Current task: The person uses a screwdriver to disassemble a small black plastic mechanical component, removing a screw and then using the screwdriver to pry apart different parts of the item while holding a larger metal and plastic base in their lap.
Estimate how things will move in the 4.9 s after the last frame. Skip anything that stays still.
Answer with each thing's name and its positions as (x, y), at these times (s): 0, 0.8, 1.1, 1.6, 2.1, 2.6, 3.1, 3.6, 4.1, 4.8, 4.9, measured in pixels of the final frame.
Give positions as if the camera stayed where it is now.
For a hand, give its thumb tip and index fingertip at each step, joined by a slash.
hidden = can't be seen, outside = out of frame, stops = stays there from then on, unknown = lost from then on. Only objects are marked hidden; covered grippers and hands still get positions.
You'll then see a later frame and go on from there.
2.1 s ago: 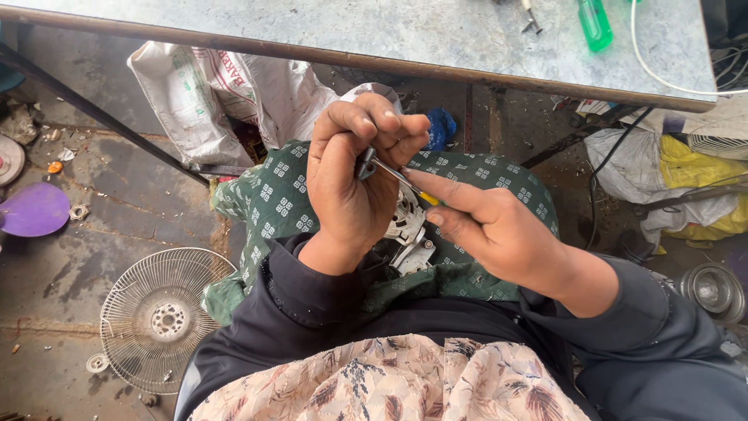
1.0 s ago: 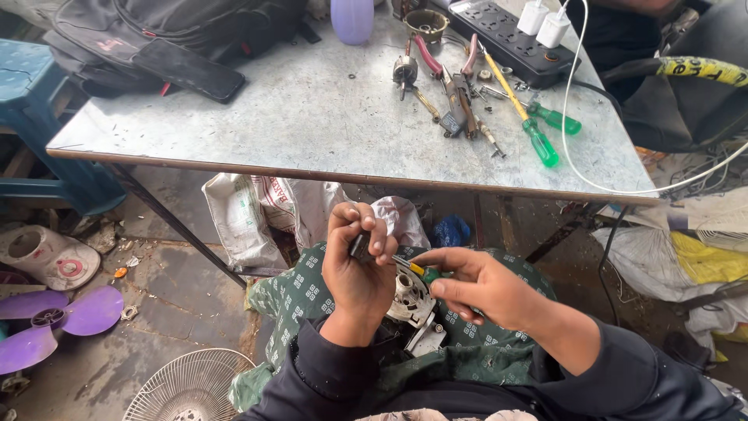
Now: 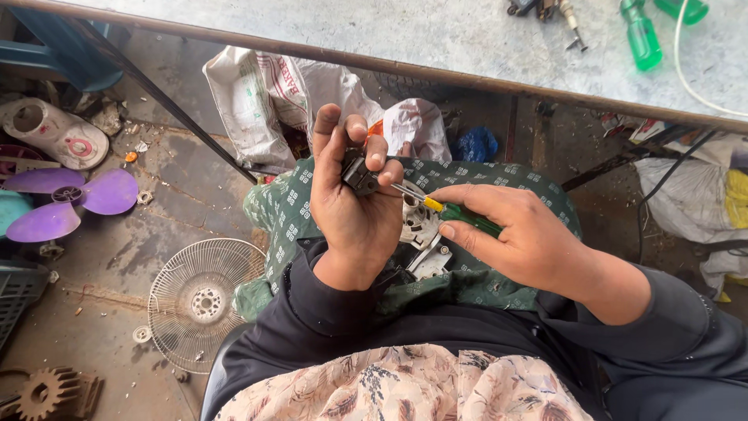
small black plastic component: (359, 173) (352, 166) (330, 170) (354, 179) (354, 176) (360, 187) (359, 186) (359, 185) (358, 184) (352, 193) (350, 199)
short green screwdriver with yellow collar: (444, 209) (427, 220) (406, 227) (415, 233) (412, 240) (414, 254) (413, 261) (412, 259) (424, 239) (427, 249) (441, 251)
left hand: (332, 137)/(330, 112) (328, 131)/(330, 112) (316, 136)/(294, 110) (343, 145)/(330, 118) (345, 144)/(333, 119) (356, 152)/(352, 148) (371, 174)/(380, 200) (365, 197)/(366, 223) (331, 151)/(336, 121) (293, 160)/(319, 112) (265, 184)/(314, 114)
right hand: (445, 232)/(435, 198) (430, 238)/(416, 213) (409, 251)/(400, 216) (426, 253)/(409, 219) (422, 260)/(405, 228) (437, 251)/(397, 245) (424, 267)/(392, 251) (412, 273)/(405, 240) (436, 253)/(414, 219) (426, 263)/(416, 236) (437, 267)/(429, 245)

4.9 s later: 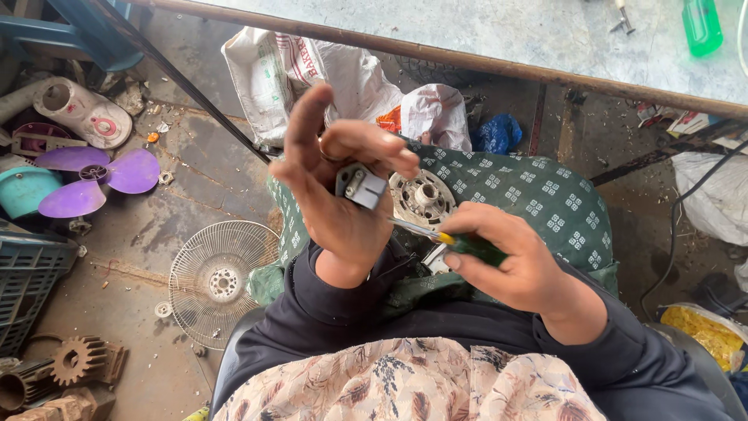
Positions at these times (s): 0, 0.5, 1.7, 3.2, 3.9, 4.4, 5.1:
small black plastic component: (361, 186) hidden (379, 151) (494, 167) (442, 173) (383, 153) (397, 165)
short green screwdriver with yellow collar: (455, 242) (479, 228) (441, 209) (520, 172) (481, 196) (454, 208) (450, 218)
left hand: (273, 169)/(325, 95) (413, 176)/(489, 123) (363, 121)/(365, 103) (473, 151)/(480, 126) (426, 122)/(463, 109) (378, 120)/(372, 72) (396, 141)/(421, 87)
right hand: (449, 259)/(442, 235) (453, 227)/(467, 207) (442, 226)/(426, 190) (490, 181)/(508, 161) (460, 202)/(474, 180) (453, 226)/(445, 188) (464, 215)/(428, 218)

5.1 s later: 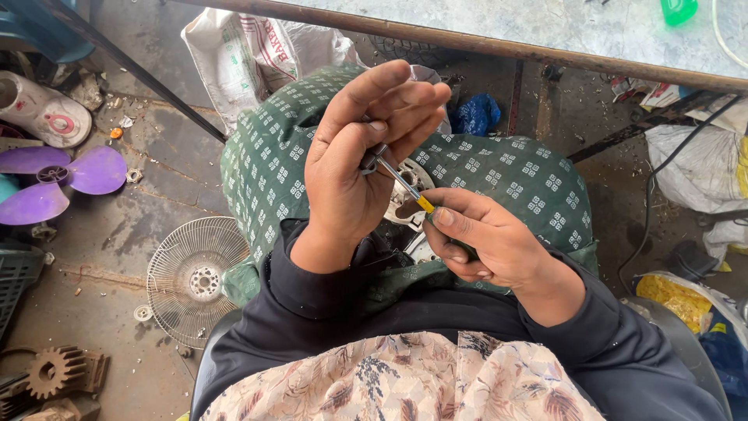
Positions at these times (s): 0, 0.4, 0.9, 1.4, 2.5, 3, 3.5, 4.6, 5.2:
small black plastic component: (373, 158) (377, 155) (376, 146) (374, 149) (357, 147) (376, 152) (363, 148) (376, 157) (416, 156)
short green screwdriver with yellow collar: (430, 210) (431, 204) (429, 193) (427, 197) (421, 197) (418, 197) (432, 198) (470, 188) (474, 178)
left hand: (371, 132)/(395, 73) (378, 124)/(406, 99) (374, 123)/(394, 85) (374, 121)/(394, 70) (354, 117)/(366, 78) (376, 125)/(403, 83) (366, 119)/(369, 80) (356, 107)/(383, 99) (407, 132)/(423, 107)
right hand: (445, 207)/(408, 211) (435, 208)/(406, 195) (422, 200)/(420, 164) (439, 195)/(406, 179) (426, 209)/(414, 160) (421, 219)/(395, 213) (421, 209)/(413, 187) (453, 207)/(463, 149) (452, 195)/(460, 147)

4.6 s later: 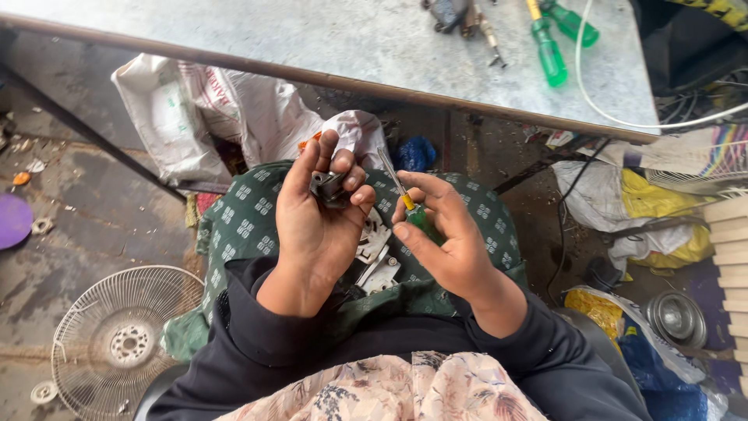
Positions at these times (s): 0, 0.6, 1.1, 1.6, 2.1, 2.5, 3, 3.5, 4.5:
small black plastic component: (327, 187) (365, 186) (335, 172) (334, 171) (343, 175) (341, 178) (342, 185) (345, 188) (355, 167)
short green screwdriver with yellow collar: (414, 213) (424, 204) (404, 66) (412, 25) stops
large green screwdriver with bare steel shaft: (556, 13) (556, 13) (556, 13) (556, 13) (556, 13) outside (582, 29) outside (448, 138)
left hand: (308, 142)/(332, 136) (355, 165)/(369, 142) (329, 148)/(336, 132) (329, 148)/(332, 133) (338, 150)/(343, 138) (339, 153)/(344, 143) (341, 159)/(346, 148) (347, 157)/(356, 144) (326, 157)/(347, 152)
right hand: (400, 230)/(405, 179) (398, 219)/(402, 177) (398, 84)/(395, 29) (538, 67)/(564, 28) (541, 49)/(554, 30) (549, 60)/(574, 19) (550, 69)/(579, 52) (599, 32)/(613, 18) (483, 239)/(460, 166)

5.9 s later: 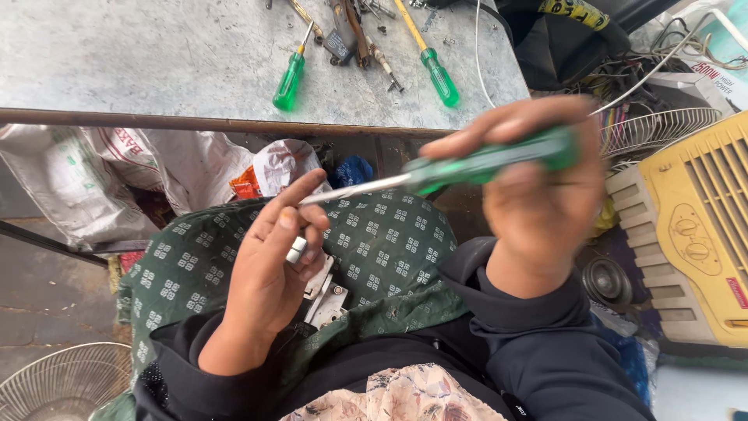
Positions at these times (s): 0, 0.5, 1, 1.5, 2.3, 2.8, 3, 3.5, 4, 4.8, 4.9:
small black plastic component: (297, 248) (241, 238) (176, 227) (206, 228) (204, 225) (216, 227) (216, 227) (218, 225) (220, 226) (198, 242) (195, 247)
large green screwdriver with bare steel shaft: (438, 174) (372, 231) (381, 235) (356, 240) (347, 246) (342, 239) (342, 240) (338, 240) (344, 248) (332, 261) (329, 265)
left hand: (291, 211)/(314, 182) (223, 215)/(255, 207) (151, 200)/(156, 161) (184, 198)/(178, 170) (185, 190)/(186, 165) (191, 190)/(191, 165) (189, 191)/(191, 164) (192, 190)/(194, 159) (203, 191)/(191, 160) (189, 210)/(173, 197) (182, 207)/(175, 210)
right hand: (520, 174)/(507, 136) (375, 262)/(338, 206) (375, 265)/(343, 212) (350, 266)/(339, 227) (342, 271)/(318, 233) (337, 263)/(307, 220) (338, 263)/(306, 219) (340, 262)/(307, 220) (348, 268)/(317, 227) (341, 259)/(309, 250) (337, 260)/(301, 255)

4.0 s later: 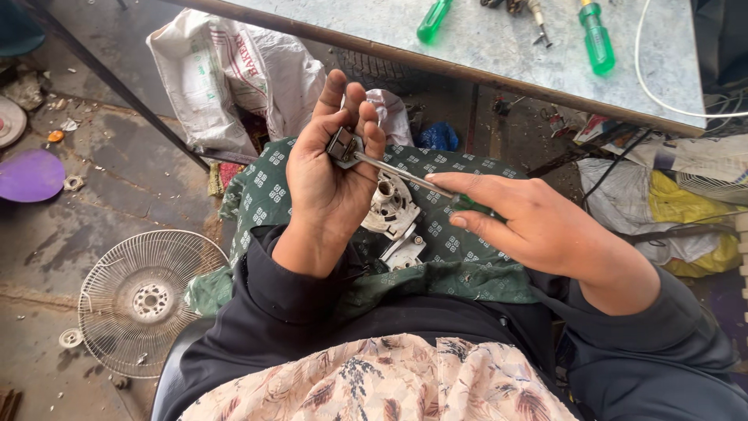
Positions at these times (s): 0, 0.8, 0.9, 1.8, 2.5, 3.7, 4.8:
small black plastic component: (344, 147) (331, 154) (328, 156) (326, 146) (325, 143) (318, 151) (330, 152)
large green screwdriver with bare steel shaft: (460, 200) (437, 212) (435, 215) (410, 195) (438, 196) (435, 203) (443, 201)
left hand: (339, 108)/(338, 74) (328, 120)/(326, 101) (325, 115)/(325, 113) (328, 107)/(323, 107) (321, 115)/(312, 91) (325, 119)/(295, 76) (332, 119)/(315, 70)
right hand: (457, 222)/(435, 174) (447, 212)/(412, 197) (445, 212)/(405, 199) (405, 217)/(393, 166) (434, 217)/(415, 171) (446, 203)/(414, 186) (449, 208)/(417, 182)

